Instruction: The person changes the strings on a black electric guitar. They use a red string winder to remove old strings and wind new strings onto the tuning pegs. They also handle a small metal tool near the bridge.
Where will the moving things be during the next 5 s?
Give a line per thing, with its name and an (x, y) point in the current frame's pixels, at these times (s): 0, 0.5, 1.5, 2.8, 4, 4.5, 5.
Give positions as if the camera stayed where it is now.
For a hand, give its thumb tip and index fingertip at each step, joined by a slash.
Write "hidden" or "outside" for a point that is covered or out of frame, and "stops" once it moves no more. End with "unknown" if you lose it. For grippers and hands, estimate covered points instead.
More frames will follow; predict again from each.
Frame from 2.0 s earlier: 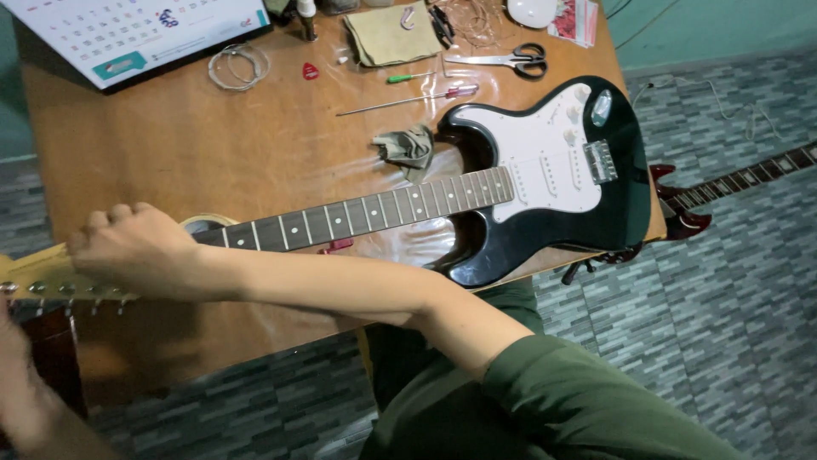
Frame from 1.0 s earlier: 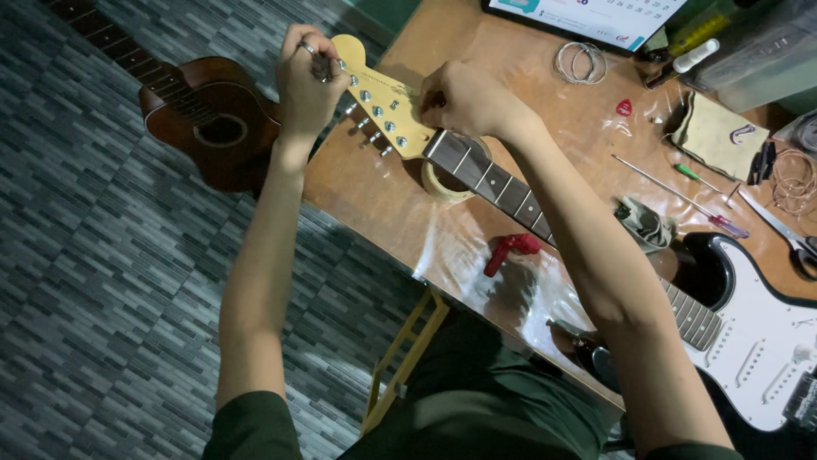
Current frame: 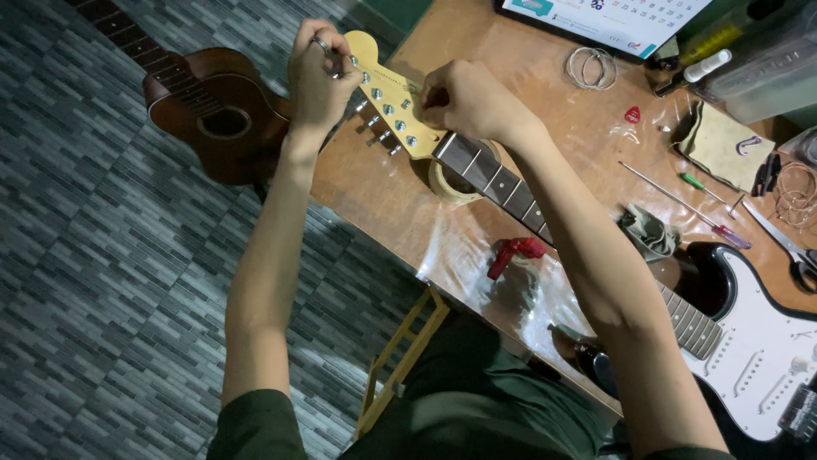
red string winder: (511, 253) (511, 253) (511, 253) (438, 255) (321, 86) stops
thin uncoiled guitar string: (406, 84) (370, 73) (364, 68) hidden (368, 69) stops
left hand: (346, 67)/(347, 61) (347, 65)/(346, 60) (347, 61)/(346, 58) (459, 260)/(459, 256) (328, 90)/(323, 72) (326, 91)/(324, 89) (322, 90)/(326, 92)
right hand: (426, 116)/(425, 114) (383, 80)/(377, 80) (386, 70)/(371, 71) (349, 74)/(347, 67) (385, 70)/(381, 72) (385, 69)/(376, 71) (384, 69)/(374, 71)

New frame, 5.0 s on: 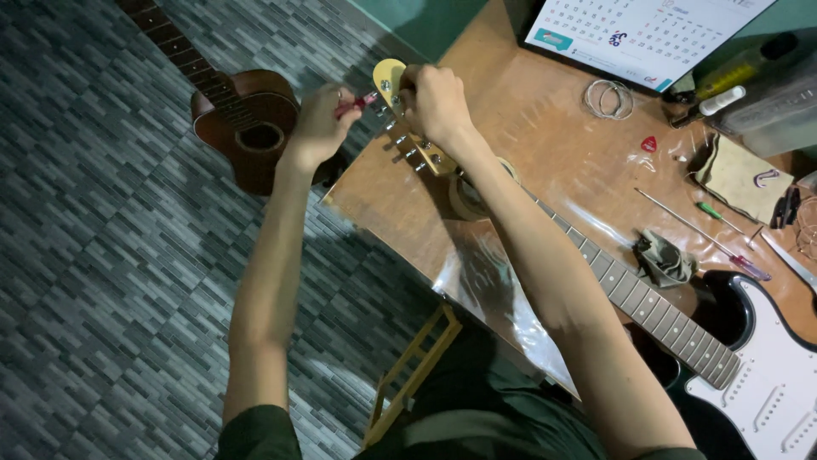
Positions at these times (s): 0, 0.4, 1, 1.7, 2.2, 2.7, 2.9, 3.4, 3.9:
red string winder: (355, 105) (354, 92) (353, 101) (339, 103) (339, 109) (332, 112) (349, 113) (363, 103) (366, 105)
left hand: (356, 110)/(360, 111) (350, 84)/(350, 91) (339, 103)/(333, 117) (342, 105)/(344, 100) (349, 113)/(350, 99) (346, 112)/(338, 98) (361, 113)/(354, 101) (358, 113)/(355, 111) (358, 111)/(357, 120)

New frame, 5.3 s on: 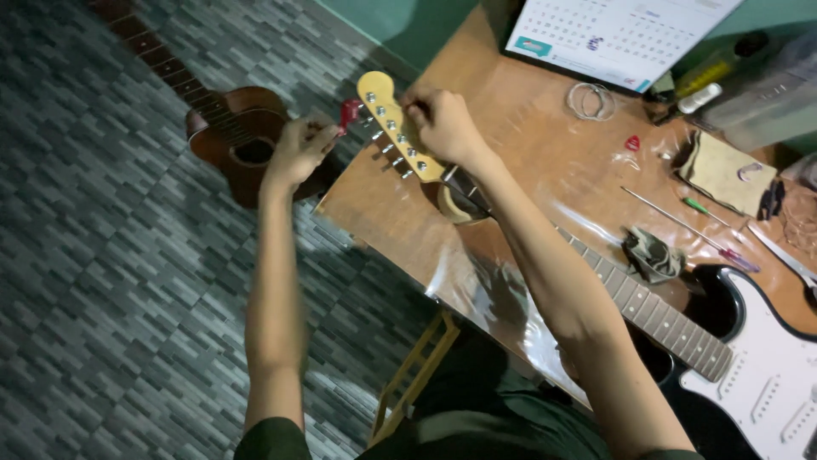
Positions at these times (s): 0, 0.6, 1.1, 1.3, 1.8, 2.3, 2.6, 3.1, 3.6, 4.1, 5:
red string winder: (346, 116) (349, 112) (350, 108) (346, 114) (405, 196) (464, 279) (576, 346) (570, 317) stops
thin uncoiled guitar string: (402, 107) (405, 109) (436, 124) hidden hidden hidden hidden hidden hidden hidden (427, 135)
left hand: (338, 127)/(336, 140) (335, 112)/(338, 121) (332, 95)/(332, 107) (341, 122)/(337, 128) (313, 135)/(325, 130) (463, 286)/(458, 276) (586, 324)/(560, 328) (574, 294)/(558, 301) (420, 158)/(427, 132) (412, 126)/(412, 123) (414, 125)/(357, 73)
right hand: (413, 108)/(400, 106) (406, 112)/(401, 107) (437, 150)/(434, 138) (461, 170)/(463, 151) (711, 336)/(737, 327) (728, 389)/(758, 387) (688, 377)/(718, 375) (669, 370)/(711, 370) (629, 313)/(655, 295) (526, 216)/(524, 201) (439, 148)/(426, 142)

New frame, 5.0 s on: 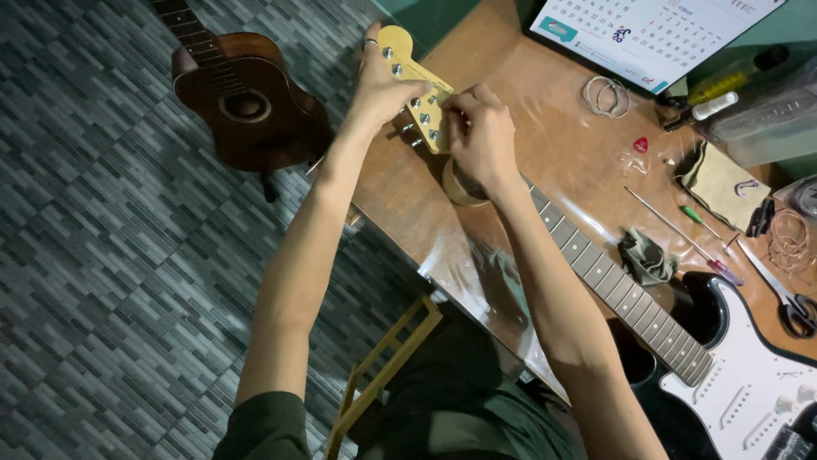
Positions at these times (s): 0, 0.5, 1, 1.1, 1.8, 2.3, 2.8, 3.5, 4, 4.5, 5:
thin uncoiled guitar string: (444, 101) (494, 141) (503, 145) (498, 143) (496, 141) hidden hidden hidden hidden hidden hidden
left hand: (430, 89)/(375, 23) (443, 103)/(451, 68) (463, 120)/(473, 119) (465, 124)/(471, 122) (467, 127)/(471, 120) (380, 58)/(386, 38) (371, 67)/(370, 53) (358, 58)/(357, 56) (367, 65)/(369, 80) (365, 53)/(370, 50) (394, 54)/(394, 49)
right hand: (457, 115)/(443, 107) (504, 148)/(495, 150) (509, 160)/(507, 163) (505, 157)/(500, 158) (509, 159)/(498, 147) (578, 225)/(572, 213) (659, 354)/(660, 347) (653, 355)/(652, 346) (645, 350)/(647, 341) (643, 350)/(646, 342) (651, 343)/(659, 334)

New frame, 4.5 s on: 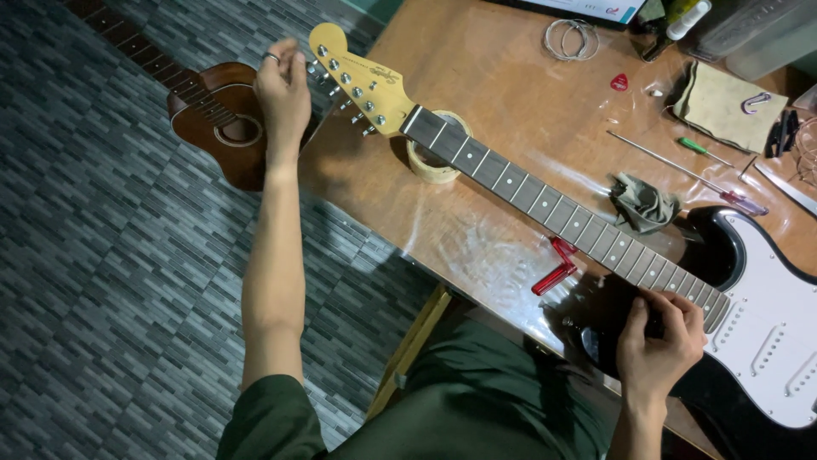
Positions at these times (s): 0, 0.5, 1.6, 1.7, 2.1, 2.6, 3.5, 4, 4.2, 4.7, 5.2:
thin uncoiled guitar string: hidden hidden (335, 59) (328, 55) (325, 53) (347, 59) (386, 87) hidden hidden hidden hidden
left hand: (301, 57)/(307, 52) (329, 51)/(328, 46) (324, 62)/(325, 51) (326, 63)/(325, 54) (327, 67)/(322, 53) (324, 76)/(314, 54) (310, 66)/(316, 72) (321, 78)/(323, 61) (307, 77)/(310, 66) (464, 164)/(448, 140) (585, 226)/(572, 203)
right hand: (643, 300)/(644, 292) (646, 292)/(653, 280) (341, 61)/(334, 59) (336, 57)/(328, 59) (334, 51)/(323, 55) (351, 59)/(347, 62) (400, 93)/(389, 93) (406, 124)/(410, 101) (439, 160)/(457, 121) (706, 297)/(740, 288) (800, 389)/outside

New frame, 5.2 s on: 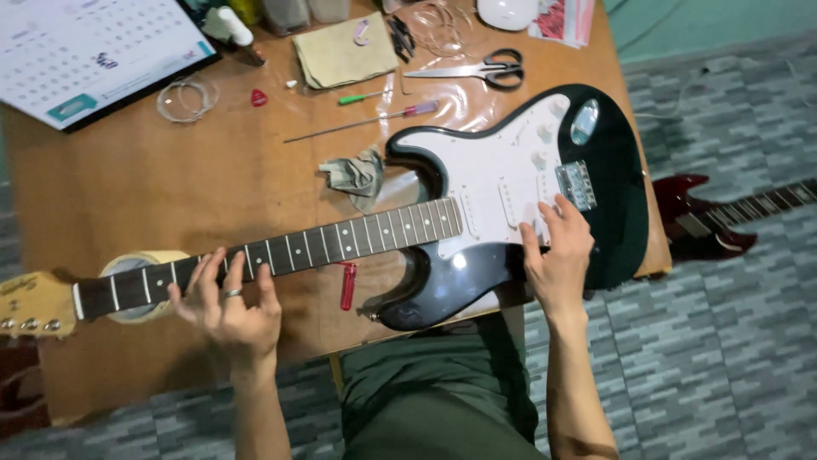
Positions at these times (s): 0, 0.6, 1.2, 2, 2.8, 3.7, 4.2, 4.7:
coiled guitar string: (186, 100) (186, 100) (184, 96) (237, 102) (294, 262) (425, 385) (495, 432) outside
left hand: (268, 263)/(245, 254) (271, 300)/(261, 294) (233, 317)/(234, 311) (88, 299)/(90, 305) (224, 267)/(263, 263) (388, 394)/(407, 390) (486, 456)/(482, 436) outside
right hand: (523, 224)/(542, 206) (406, 152)/(400, 128) (201, 109)/(188, 104) (223, 93)/(226, 91) (296, 250)/(297, 250) (447, 392)/(436, 379) (523, 448)/(521, 449) outside

